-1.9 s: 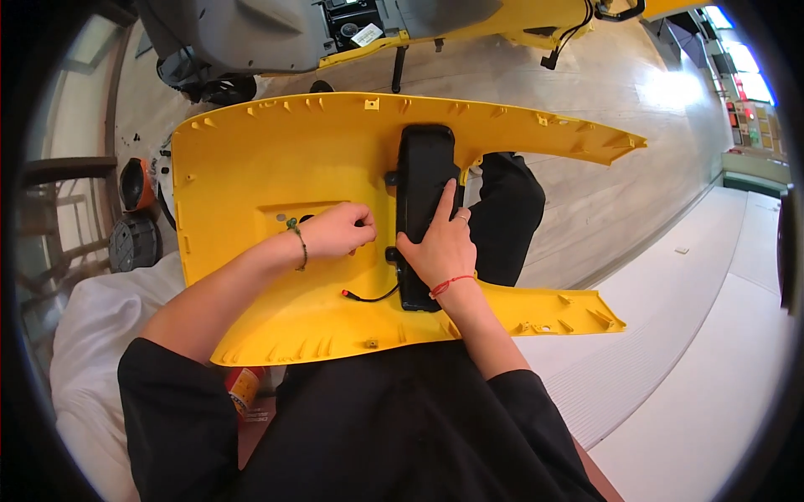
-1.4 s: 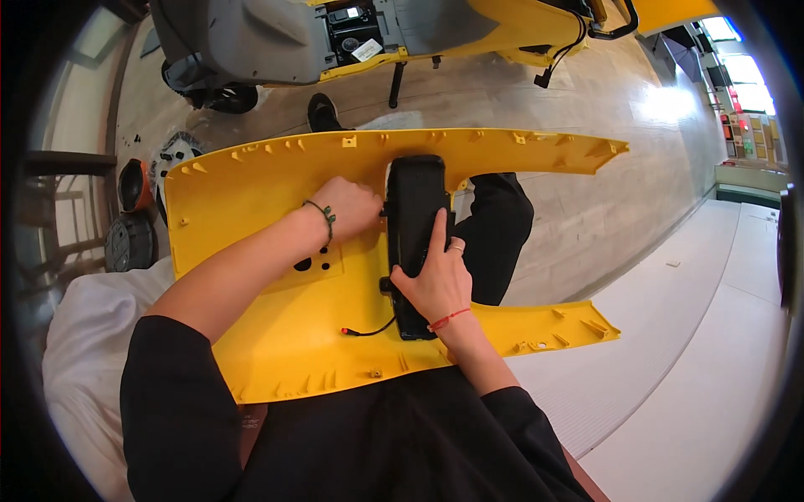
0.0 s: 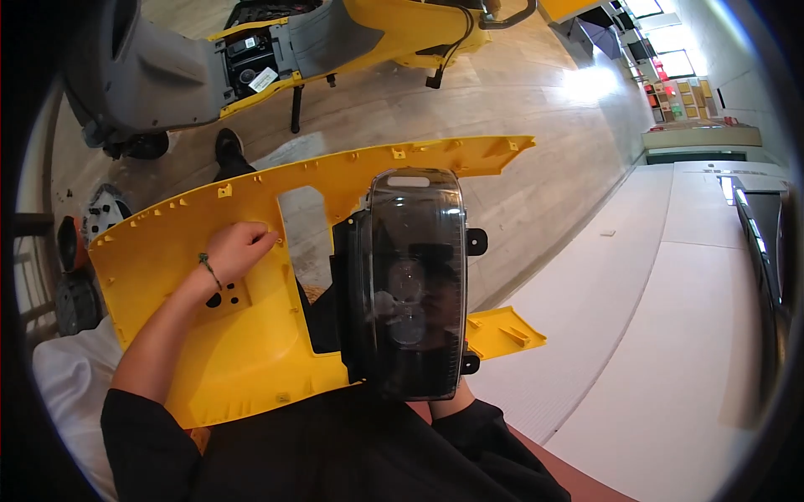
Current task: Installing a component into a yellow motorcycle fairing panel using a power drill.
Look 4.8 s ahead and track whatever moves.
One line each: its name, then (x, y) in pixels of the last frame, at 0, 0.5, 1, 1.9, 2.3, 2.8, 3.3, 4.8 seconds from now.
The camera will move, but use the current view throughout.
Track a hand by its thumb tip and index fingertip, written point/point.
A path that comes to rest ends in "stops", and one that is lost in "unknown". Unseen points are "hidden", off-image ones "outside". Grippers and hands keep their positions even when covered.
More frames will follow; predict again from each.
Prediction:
black headlight unit with clear lens and cable: (412, 286) (417, 284) (413, 287) (397, 298) (416, 294) (433, 284) (428, 286) (303, 260)
left hand: (275, 234)/(258, 250) (276, 237)/(258, 251) (273, 231)/(250, 246) (325, 287)/(328, 313) (366, 325)/(381, 330) (405, 347)/(427, 335) (396, 343)/(417, 338) (269, 299)/(276, 283)
right hand: (455, 302)/(411, 285) (451, 329)/(408, 315) (448, 304)/(411, 289) (414, 297)/(389, 274) (420, 296)/(382, 279) (449, 286)/(404, 262) (442, 283)/(391, 261) (308, 328)/(354, 244)

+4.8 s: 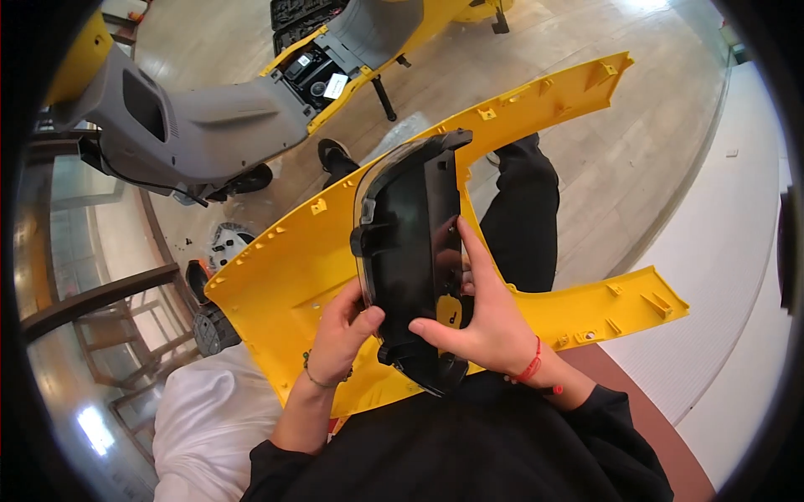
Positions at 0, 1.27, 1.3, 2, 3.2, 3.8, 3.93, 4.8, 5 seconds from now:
black headlight unit with clear lens and cable: (410, 257) (352, 260) (355, 261) (388, 269) (370, 268) (384, 270) (387, 270) (332, 282) (326, 289)
left hand: (378, 305)/(390, 283) (310, 276)/(345, 259) (311, 276)/(346, 261) (341, 283)/(369, 301) (325, 281)/(368, 277) (338, 294)/(368, 292) (342, 298)/(368, 294) (324, 309)/(351, 298) (327, 313)/(353, 301)
right hand: (422, 329)/(463, 227) (432, 362)/(422, 294) (432, 364)/(422, 294) (507, 272)/(486, 276) (437, 322)/(432, 290) (419, 320)/(427, 301) (422, 319)/(430, 302) (417, 347)/(405, 303) (395, 380)/(386, 317)

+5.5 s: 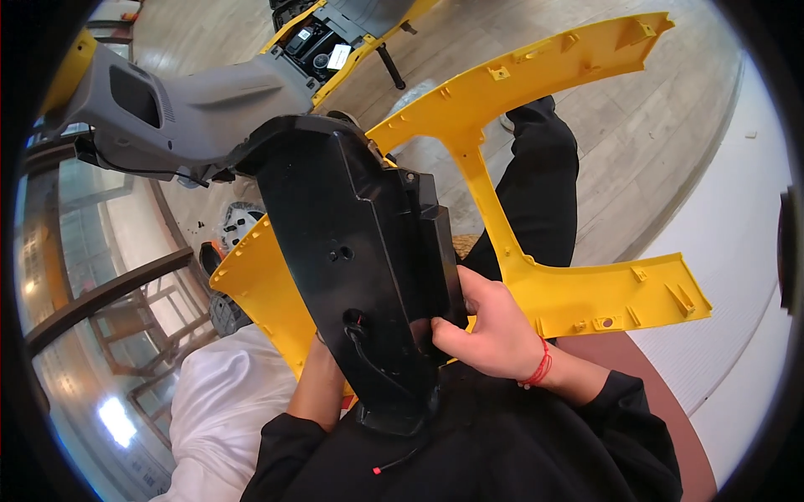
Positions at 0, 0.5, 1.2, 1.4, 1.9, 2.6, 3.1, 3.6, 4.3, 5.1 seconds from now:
black headlight unit with clear lens and cable: (358, 270) (411, 248) (444, 255) (453, 253) (475, 236) (519, 248) (520, 241) (506, 235) (482, 244) (479, 244)
bunch of small black screws: hidden hidden (372, 280) (380, 289) (387, 292) (398, 297) hidden hidden hidden hidden
left hand: (347, 259)/(373, 247) (355, 263)/(379, 257) (362, 261)/(384, 263) (371, 268)/(390, 275) (391, 278)/(408, 275) (412, 303)/(429, 286) (426, 308)/(446, 302) (429, 311)/(446, 305) (418, 298)/(442, 295) (419, 296)/(439, 312)
right hand: (429, 323)/(445, 305) (463, 291)/(465, 277) (492, 306)/(492, 282) (498, 305)/(497, 277) (502, 294)/(490, 250) (529, 262)/(502, 254) (540, 252)/(513, 250) (528, 253)/(505, 250) (515, 266)/(493, 261) (513, 261)/(488, 264)

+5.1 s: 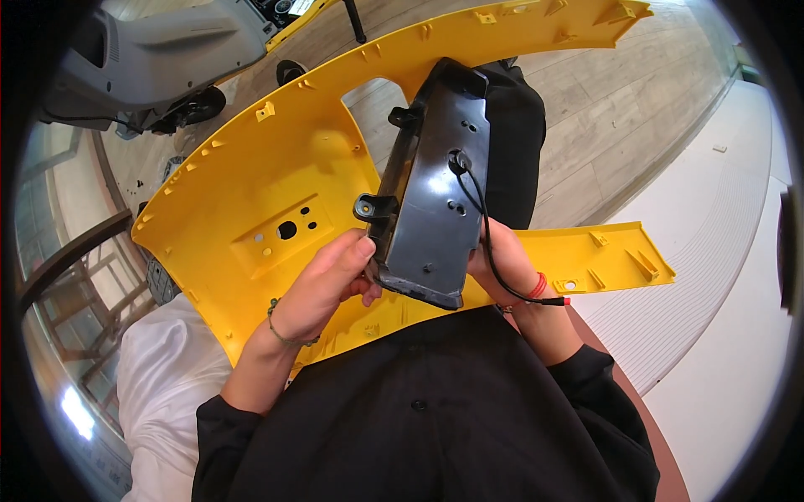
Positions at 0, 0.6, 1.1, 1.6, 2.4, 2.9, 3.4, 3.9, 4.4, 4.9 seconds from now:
black headlight unit with clear lens and cable: (431, 188) (439, 190) (427, 203) (397, 240) (399, 238) (503, 185) (585, 170) (606, 194) (593, 203) (606, 215)
bunch of small black screws: hidden hidden hidden hidden hidden (367, 278) (375, 279) (355, 243) (348, 246) (347, 258)
left hand: (364, 238)/(385, 259) (387, 259)/(389, 280) (340, 262)/(358, 267) (338, 249)/(354, 235) (345, 259)/(358, 247) (408, 297)/(408, 271) (404, 282)/(408, 280) (328, 223)/(378, 204) (331, 231)/(374, 213) (344, 234)/(370, 229)
right hand: (465, 212)/(437, 214) (471, 210)/(454, 200) (450, 247)/(445, 184) (443, 239)/(428, 181) (437, 244)/(423, 182) (536, 200)/(510, 175) (604, 207)/(577, 187) (589, 186)/(555, 162) (585, 202)/(541, 175) (578, 192)/(549, 174)

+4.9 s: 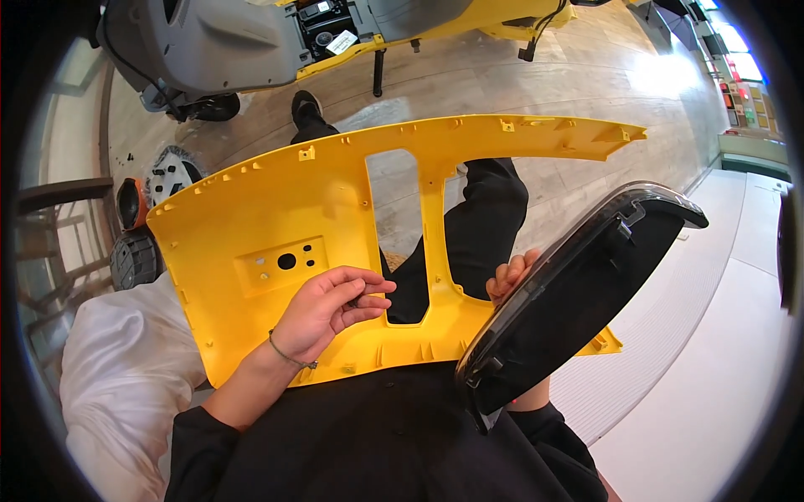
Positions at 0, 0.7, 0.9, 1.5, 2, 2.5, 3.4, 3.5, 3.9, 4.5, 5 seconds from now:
black headlight unit with clear lens and cable: (575, 299) (569, 296) (577, 301) (585, 298) (586, 301) (433, 265) (400, 244) stops
bunch of small black screws: (353, 301) (355, 309) (350, 308) (351, 305) (351, 303) (337, 294) (341, 303) (343, 303) stops
left hand: (356, 280)/(377, 280) (359, 280)/(363, 306) (357, 281)/(360, 307) (354, 280)/(358, 302) (352, 281)/(361, 305) (342, 270)/(350, 290) (346, 281)/(352, 299) (348, 281)/(354, 299) (343, 278)/(348, 297) (346, 277)/(352, 296) (351, 278)/(357, 297)
right hand: (554, 280)/(536, 264) (542, 284)/(525, 271) (535, 288)/(515, 278) (559, 303)/(521, 309) (542, 303)/(504, 299) (477, 284)/(462, 263) (430, 256)/(437, 232) (429, 255)/(441, 227) (460, 387)/(448, 377) (458, 350)/(462, 343) (475, 337)/(477, 329)

